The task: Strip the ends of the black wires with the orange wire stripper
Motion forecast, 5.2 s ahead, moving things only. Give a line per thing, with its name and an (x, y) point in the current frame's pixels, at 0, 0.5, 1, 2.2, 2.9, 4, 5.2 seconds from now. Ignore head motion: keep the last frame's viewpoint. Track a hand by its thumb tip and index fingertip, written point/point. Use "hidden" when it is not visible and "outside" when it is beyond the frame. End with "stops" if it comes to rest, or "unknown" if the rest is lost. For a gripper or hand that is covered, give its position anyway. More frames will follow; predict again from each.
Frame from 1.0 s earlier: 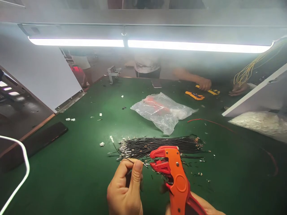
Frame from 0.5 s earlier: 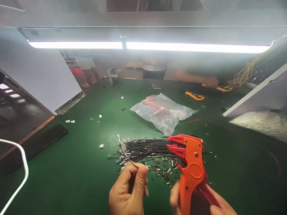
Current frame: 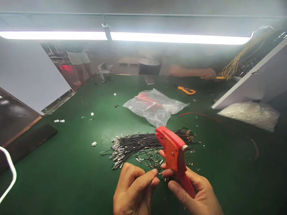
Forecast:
orange and red wire stripper: (176, 158) (172, 159) (173, 151) (176, 156) (184, 172) (185, 175) (176, 176)
single black wire with metal terminal: hidden hidden hidden (128, 152) hidden (141, 214) (138, 191)
left hand: (156, 178)/(160, 172) (164, 187)/(167, 189) (161, 182)/(162, 182) (146, 146)/(150, 143) (158, 176)/(165, 176) (159, 183)/(166, 189) (158, 178)/(163, 186)
right hand: (169, 181)/(165, 179) (169, 176)/(166, 181) (168, 167)/(166, 168) (176, 179)/(163, 162) outside/(157, 178) outside (178, 207)/outside

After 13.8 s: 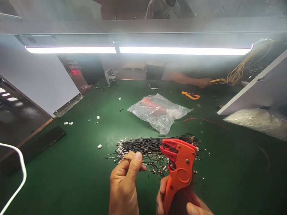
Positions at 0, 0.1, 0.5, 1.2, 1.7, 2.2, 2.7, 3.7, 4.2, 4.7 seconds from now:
orange and red wire stripper: hidden (187, 166) (188, 157) (199, 156) (204, 159) (213, 146) (189, 156) (183, 171) (183, 176) (182, 180)
single black wire with metal terminal: (130, 160) (132, 161) (148, 179) (150, 193) (182, 192) (169, 200) (156, 209) hidden hidden hidden
left hand: (139, 152)/(142, 169) (143, 155)/(146, 171) (167, 170)/(171, 179) (168, 180)/(173, 187) (177, 190)/(178, 197) (165, 187)/(168, 191) (176, 184)/(172, 193) (161, 185)/(165, 187) (160, 185)/(164, 186) (162, 186)/(171, 191)

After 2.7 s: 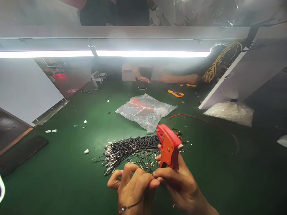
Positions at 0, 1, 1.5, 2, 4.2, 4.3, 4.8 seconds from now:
orange and red wire stripper: (170, 149) (161, 164) (162, 168) (163, 172) (163, 169) (163, 170) (175, 157)
single black wire with metal terminal: (138, 202) hidden hidden hidden (151, 177) (151, 178) (147, 200)
left hand: (154, 176)/(153, 185) (141, 179)/(144, 180) (141, 179)/(144, 179) (139, 179)/(149, 183) (141, 179)/(152, 184) (141, 178)/(151, 185) (148, 173)/(153, 191)
right hand: (160, 179)/(153, 177) outside/(148, 170) outside/(145, 186) outside/(144, 200) (170, 194)/(162, 205) (171, 197)/(160, 203) (173, 182)/(159, 170)

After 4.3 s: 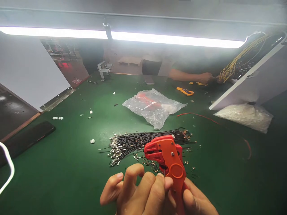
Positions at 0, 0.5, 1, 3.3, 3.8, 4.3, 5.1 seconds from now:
orange and red wire stripper: (175, 168) (189, 156) (190, 151) hidden (170, 174) (167, 174) (169, 172)
single black wire with metal terminal: (164, 176) (157, 197) hidden (113, 157) (123, 151) (123, 152) (128, 164)
left hand: (153, 174)/(164, 183) (157, 170)/(163, 188) (171, 177)/(172, 191) (126, 152)/(134, 173) (135, 146)/(138, 171) (132, 146)/(134, 170) (141, 160)/(143, 180)
right hand: (186, 198)/(169, 201) (187, 183)/(169, 168) (178, 173)/(171, 165) unknown

